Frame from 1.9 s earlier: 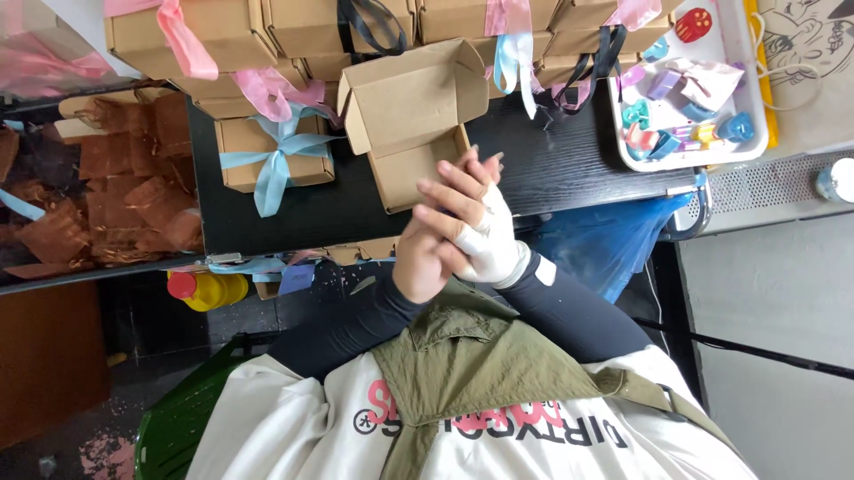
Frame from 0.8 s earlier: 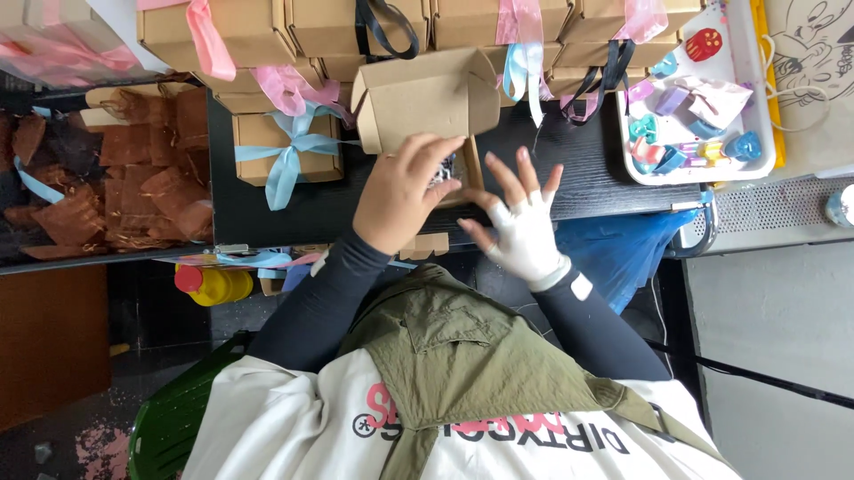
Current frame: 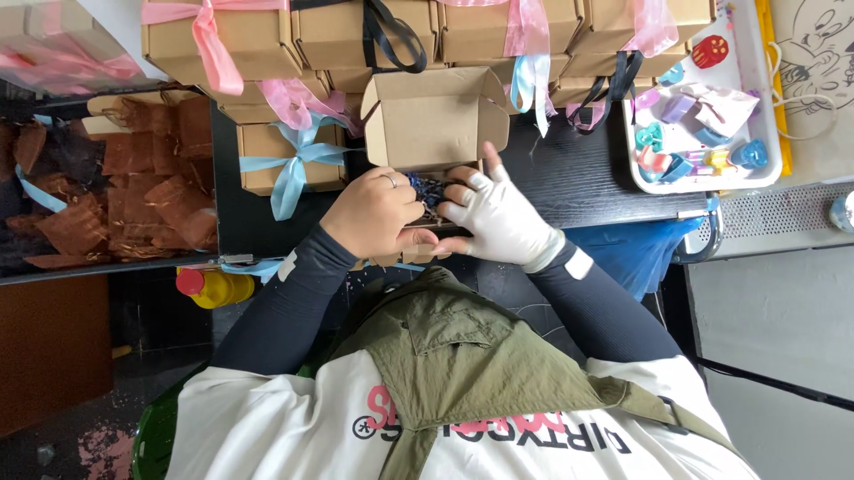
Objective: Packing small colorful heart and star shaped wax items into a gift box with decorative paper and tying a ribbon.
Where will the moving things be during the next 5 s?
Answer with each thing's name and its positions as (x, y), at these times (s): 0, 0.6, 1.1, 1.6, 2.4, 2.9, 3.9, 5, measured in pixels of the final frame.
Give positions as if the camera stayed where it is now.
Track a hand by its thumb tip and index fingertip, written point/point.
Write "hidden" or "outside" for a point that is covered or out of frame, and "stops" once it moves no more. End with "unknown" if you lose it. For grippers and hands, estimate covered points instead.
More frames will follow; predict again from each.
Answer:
blue and white shredded paper: (427, 193) (429, 200) (430, 197) (430, 196) (444, 189) stops
pinkish white wipe: (727, 109) (727, 109) (727, 109) (727, 109) (727, 109) (708, 117) (739, 130) (436, 254)
blue wax heart: (713, 136) (713, 136) (713, 136) (713, 136) (713, 136) (716, 127) (723, 110) (464, 272)
left hand: (437, 245)/(405, 220) (439, 236)/(407, 217) (433, 233)/(402, 209) (430, 234)/(400, 208) (417, 232)/(413, 224) (430, 227)/(409, 178) (415, 224)/(404, 191) (450, 272)/(451, 220)
right hand: (437, 254)/(445, 211) (433, 261)/(440, 213) (443, 253)/(453, 203) (439, 233)/(453, 193) (494, 215)/(501, 197) (686, 140)/(701, 122) (701, 140)/(741, 127) (459, 289)/(455, 243)

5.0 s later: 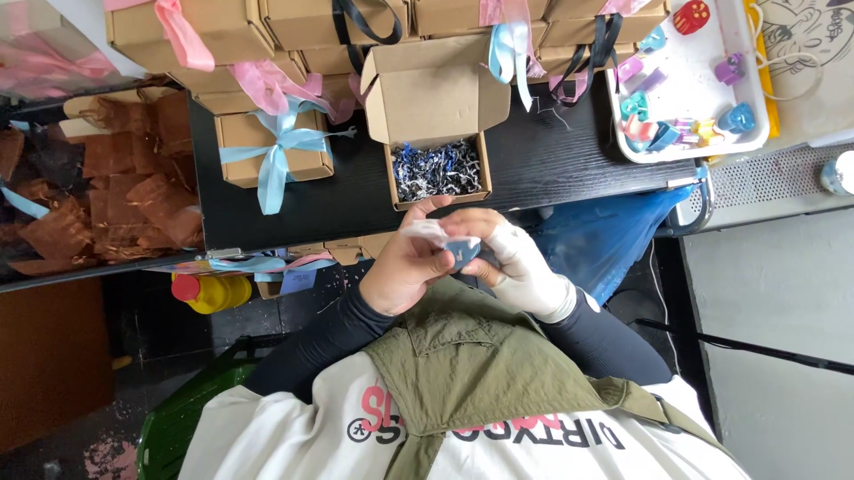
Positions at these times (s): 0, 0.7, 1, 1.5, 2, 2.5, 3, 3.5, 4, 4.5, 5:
pinkish white wipe: (430, 233) (477, 239) (452, 284) (482, 280) (491, 274) (696, 121) (679, 73) (527, 233) (519, 224) (459, 244) (457, 237)
blue wax heart: (460, 252) (450, 243) (447, 233) (476, 265) (468, 250) (383, 211) (374, 195) stops
lilac wax heart: (651, 83) (651, 83) (651, 83) (651, 83) (651, 83) (651, 83) (667, 72) (512, 193) (466, 245) (450, 259) (429, 232)
left hand: (447, 254)/(447, 203) (453, 270)/(449, 197) (449, 259)/(450, 219) (473, 287)/(479, 249) (480, 281)/(482, 228) (402, 229)/(383, 197) (383, 214)/(358, 180) (477, 239)/(465, 191) (465, 258)/(468, 218) (449, 267)/(432, 218) (446, 251)/(432, 204)
right hand: (457, 270)/(450, 224) (463, 246)/(477, 235) (453, 292)/(443, 294) (507, 262)/(460, 227) (487, 241)/(456, 233) (668, 116)/(665, 124) (670, 78)/(678, 70) (547, 182)/(517, 193) (536, 205)/(517, 189) (467, 258)/(460, 228) (462, 257)/(474, 225)

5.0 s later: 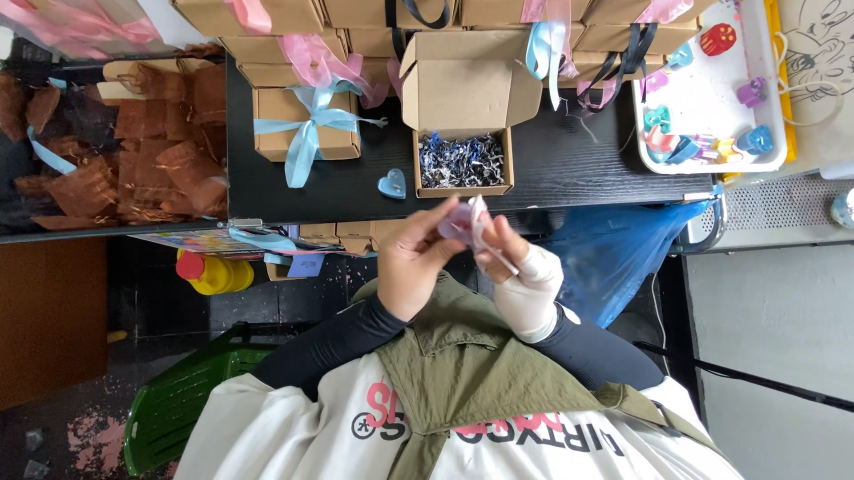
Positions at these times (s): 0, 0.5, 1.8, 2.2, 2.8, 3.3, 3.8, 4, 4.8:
pinkish white wipe: (486, 233) (487, 242) hidden hidden hidden (656, 193) (541, 237) (565, 194) (495, 223)
lilac wax heart: (458, 225) (479, 248) (375, 195) (376, 185) stops
teal wax heart: (657, 119) (657, 119) (657, 119) (657, 119) (674, 125) (651, 162) (504, 226) (500, 246) (475, 232)
left hand: (466, 249)/(458, 201) (479, 262)/(481, 226) (387, 209)/(368, 181) (391, 200)/(366, 172) (393, 200)/(357, 169) (432, 217)/(421, 196) (498, 248)/(498, 209) (486, 264)/(495, 228) (478, 252)/(476, 210)
right hand: (482, 256)/(499, 225) (522, 251)/(484, 192) (702, 129)/(717, 129) (670, 123)/(692, 107) (666, 126)/(683, 108) (656, 178)/(655, 150) (540, 245)/(521, 206) (556, 212)/(560, 158) (508, 244)/(503, 227)

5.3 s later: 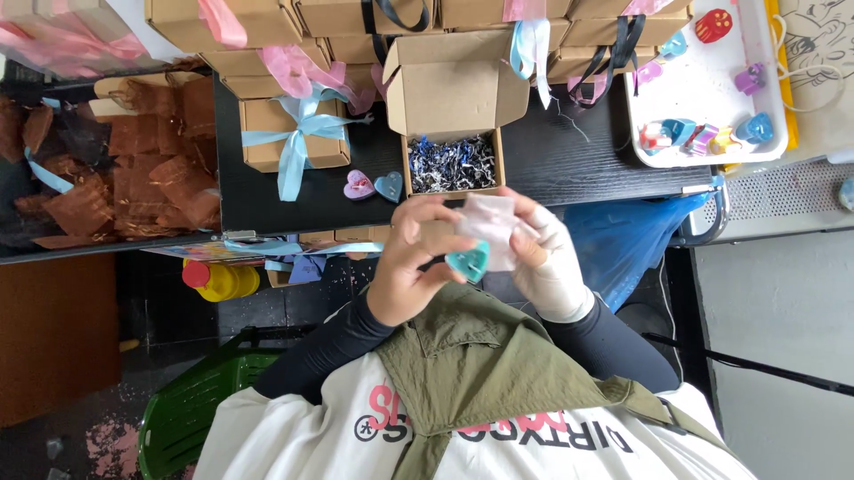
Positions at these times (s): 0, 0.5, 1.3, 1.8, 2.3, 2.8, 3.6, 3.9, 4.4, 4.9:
pinkish white wipe: (491, 229) (482, 282) (734, 88) (725, 91) stops
teal wax heart: (468, 261) (483, 261) (333, 209) (345, 198) stops
brown organza pouch: hidden hidden hidden hidden hidden hidden hidden hidden (189, 138) (142, 141)
left hand: (469, 276)/(472, 242) (484, 298)/(493, 246) (345, 221)/(322, 200) (355, 211)/(319, 179) (196, 192)/(136, 170) (127, 171)/(118, 185) (184, 120)/(179, 117) (116, 135)/(112, 151) (211, 153)/(170, 124) (122, 141)/(92, 127)
right hand: (509, 236)/(493, 196) (505, 268)/(456, 227) (679, 101)/(759, 54) (639, 119)/(656, 98) (537, 130)/(542, 128) (538, 128)/(544, 132) (537, 125)/(541, 130) (537, 123)/(541, 129) (535, 123)/(540, 130) (554, 130)/(549, 136)

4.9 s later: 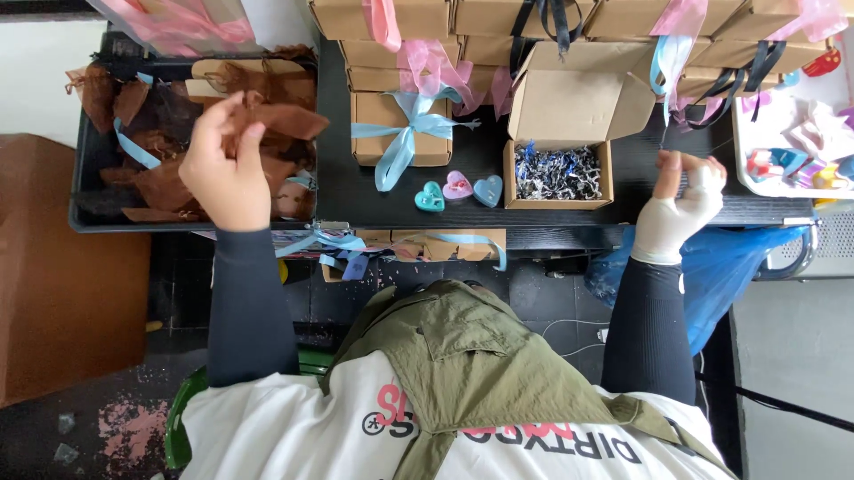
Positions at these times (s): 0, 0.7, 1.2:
brown organza pouch: (278, 121) (460, 305) (453, 329)
left hand: (261, 119)/(238, 103) (443, 262)/(449, 263) (454, 281)/(449, 282)
right hand: (670, 155)/(662, 160) (459, 283)/(460, 253) (482, 313)/(499, 303)

